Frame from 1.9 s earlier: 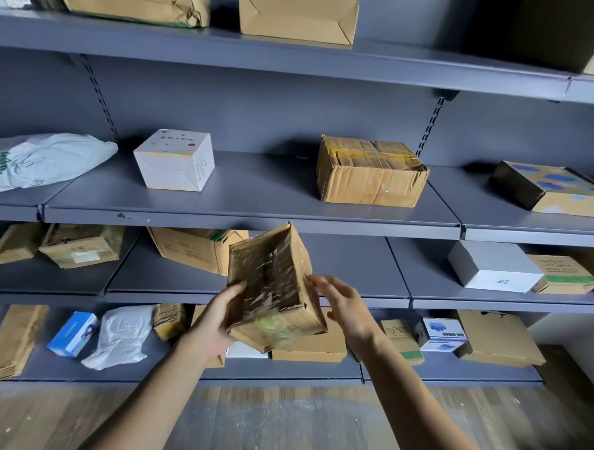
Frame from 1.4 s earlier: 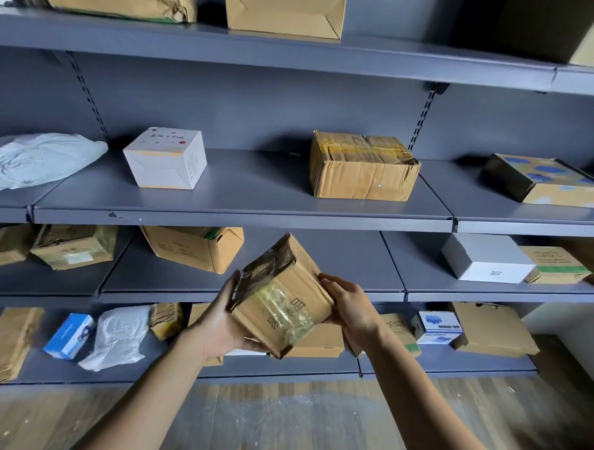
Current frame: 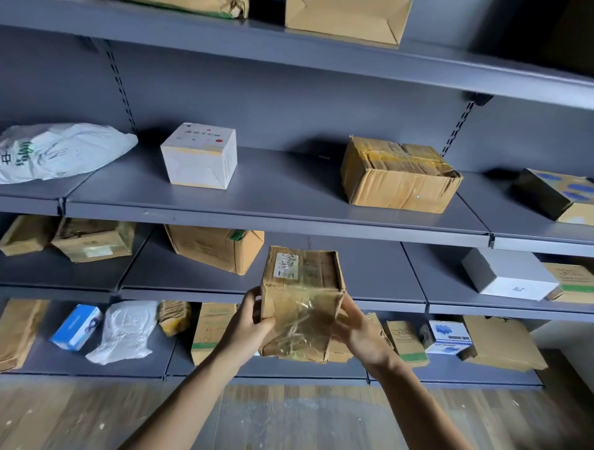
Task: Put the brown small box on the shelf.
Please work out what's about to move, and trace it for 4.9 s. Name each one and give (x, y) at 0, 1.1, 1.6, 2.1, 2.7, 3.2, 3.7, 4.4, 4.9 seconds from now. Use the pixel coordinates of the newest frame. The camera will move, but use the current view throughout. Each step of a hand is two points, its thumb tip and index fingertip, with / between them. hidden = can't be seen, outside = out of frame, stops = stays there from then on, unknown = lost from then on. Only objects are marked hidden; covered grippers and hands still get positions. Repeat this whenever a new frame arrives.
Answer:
small brown box wrapped in clear tape: (301, 302) (306, 269) (310, 261) stops
brown carton with green top and print: (215, 248) (215, 248) (215, 248) (215, 248) (214, 247) (207, 254) (205, 271) (203, 310) (173, 302)
left hand: (274, 316)/(274, 293) (294, 278)/(290, 273) (291, 275)/(296, 268) (209, 268)/(214, 261) (177, 239)/(179, 231) (183, 245)/(180, 253) (177, 277)/(171, 280) (174, 340)/(153, 342) (137, 339)/(104, 288)
right hand: (316, 316)/(319, 288) (328, 285)/(326, 282) (304, 283)/(302, 272) (240, 267)/(250, 253) (219, 268)/(226, 257) (234, 265)/(236, 257) (229, 269)/(227, 273) (243, 303)/(223, 309) (199, 319)/(213, 302)

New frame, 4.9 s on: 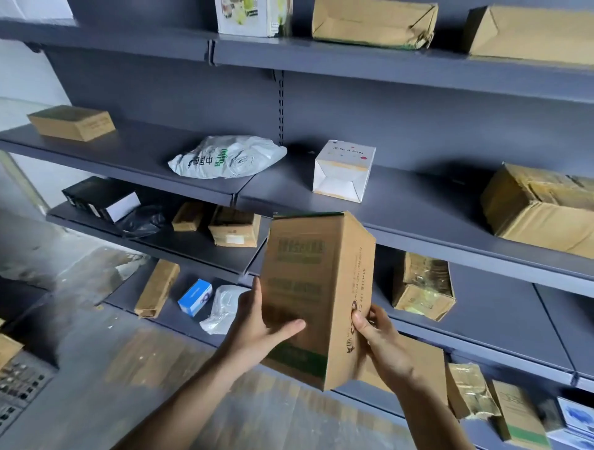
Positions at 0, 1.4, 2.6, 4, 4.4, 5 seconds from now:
brown carton with green top and print: (317, 297) (323, 286) (315, 297) hidden (305, 300) (308, 273)
left hand: (307, 322)/(269, 272) (266, 289)/(267, 265) (276, 295)/(287, 298) unknown
right hand: (354, 319)/(347, 306) (351, 296)/(354, 291) (358, 285)/(352, 279) unknown

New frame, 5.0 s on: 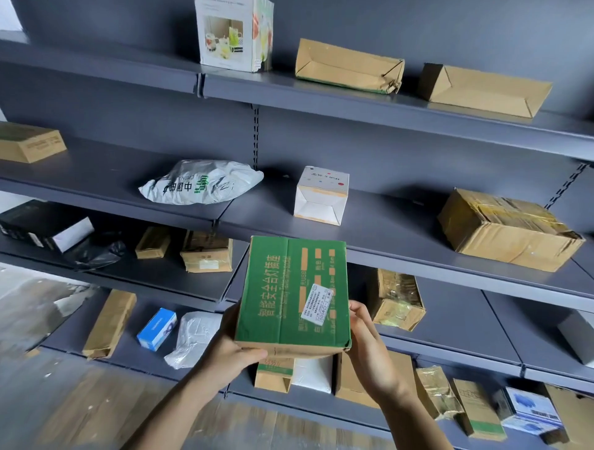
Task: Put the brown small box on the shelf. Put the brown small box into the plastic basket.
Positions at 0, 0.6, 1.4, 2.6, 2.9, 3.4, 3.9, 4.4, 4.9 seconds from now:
brown carton with green top and print: (294, 297) (276, 301) (315, 285) (305, 273) stops
flat brown box with shipping label and black print: (207, 251) (207, 251) (207, 251) (201, 247) (194, 254) (183, 271) (166, 281) (118, 284) (100, 272)
left hand: (265, 357)/(260, 314) (234, 318)/(246, 312) (269, 292)/(274, 292) (178, 258)/(183, 247) (184, 257)/(181, 259) (170, 288)/(167, 290) (138, 313)/(129, 304) (123, 279)/(124, 272) (114, 268)/(122, 276)
right hand: (335, 311)/(331, 322) (300, 306)/(302, 302) (298, 304)/(292, 285) (210, 270)/(229, 256) (206, 260)/(216, 267) (213, 284)/(214, 288) (185, 289)/(195, 293) (121, 308)/(164, 282) (94, 289)/(130, 259)

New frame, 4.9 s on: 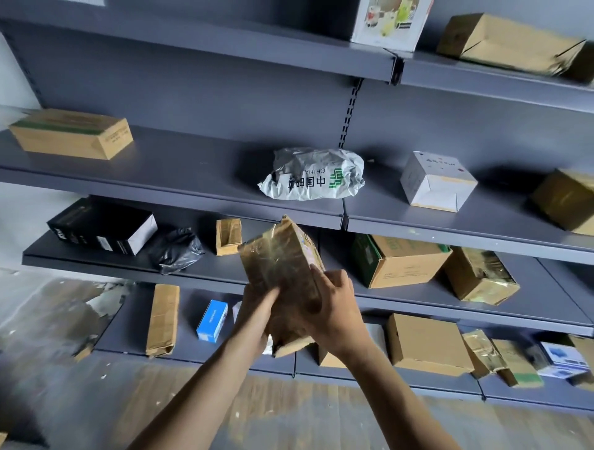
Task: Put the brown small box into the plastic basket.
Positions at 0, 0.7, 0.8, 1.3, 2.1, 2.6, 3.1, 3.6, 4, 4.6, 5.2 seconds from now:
flat brown box with shipping label and black print: (283, 283) (298, 289) (299, 289) (311, 290) (389, 339) outside outside outside outside outside outside
left hand: (285, 277)/(278, 282) (294, 274)/(282, 278) (295, 277)/(285, 283) (286, 287)/(289, 272) (374, 293)/(371, 282) outside outside outside outside outside outside
right hand: (291, 302)/(302, 266) (295, 314)/(286, 291) (318, 301)/(310, 284) (328, 284)/(327, 269) (416, 310)/(404, 309) outside outside outside outside outside outside

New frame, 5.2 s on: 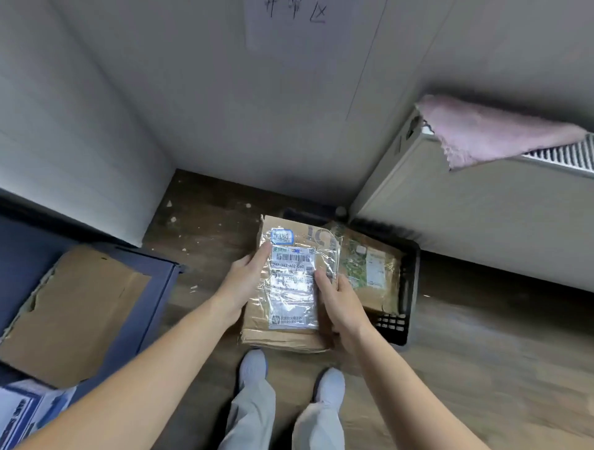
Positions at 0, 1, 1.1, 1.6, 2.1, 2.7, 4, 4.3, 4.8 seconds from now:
flat brown box with shipping label and black print: (291, 284) (295, 250) (295, 249) (292, 255) (292, 255) hidden hidden hidden hidden
left hand: (272, 240)/(280, 253) (281, 243)/(275, 235) (281, 244)/(269, 233) (241, 242)/(234, 231) unknown
right hand: (314, 268)/(320, 273) (311, 256)/(315, 249) (311, 255)/(319, 244) (276, 231)/(283, 212) unknown

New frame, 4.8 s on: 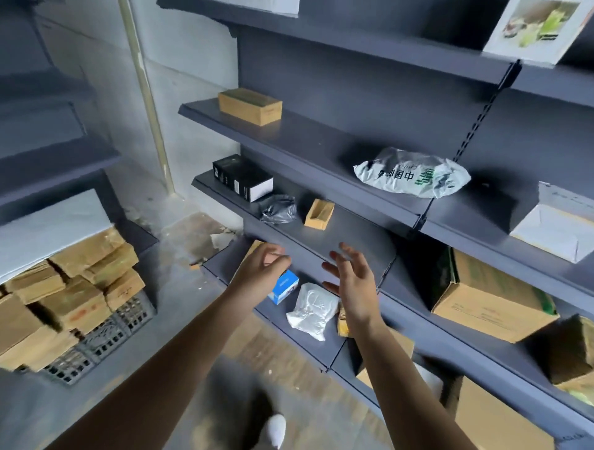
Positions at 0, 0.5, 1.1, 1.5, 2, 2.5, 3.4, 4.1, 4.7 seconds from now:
tiny slim brown box with label: (319, 213) (319, 213) (319, 217) (308, 226) (305, 220) (305, 196) (293, 200) (315, 202) (385, 252)
left hand: (286, 257)/(287, 252) (292, 211)/(291, 213) (304, 215)/(303, 213) (293, 220)/(295, 216) (276, 214)/(280, 204) (297, 183)/(297, 190) (277, 176)/(282, 182) (279, 183)/(287, 190) (332, 235)/(353, 231)
right hand: (339, 254)/(338, 244) (318, 229)/(321, 227) (319, 229)/(333, 225) (302, 224)/(310, 226) (297, 213)/(295, 217) (294, 183)/(300, 193) (294, 192)/(295, 191) (305, 181)/(322, 188) (371, 233)/(404, 240)

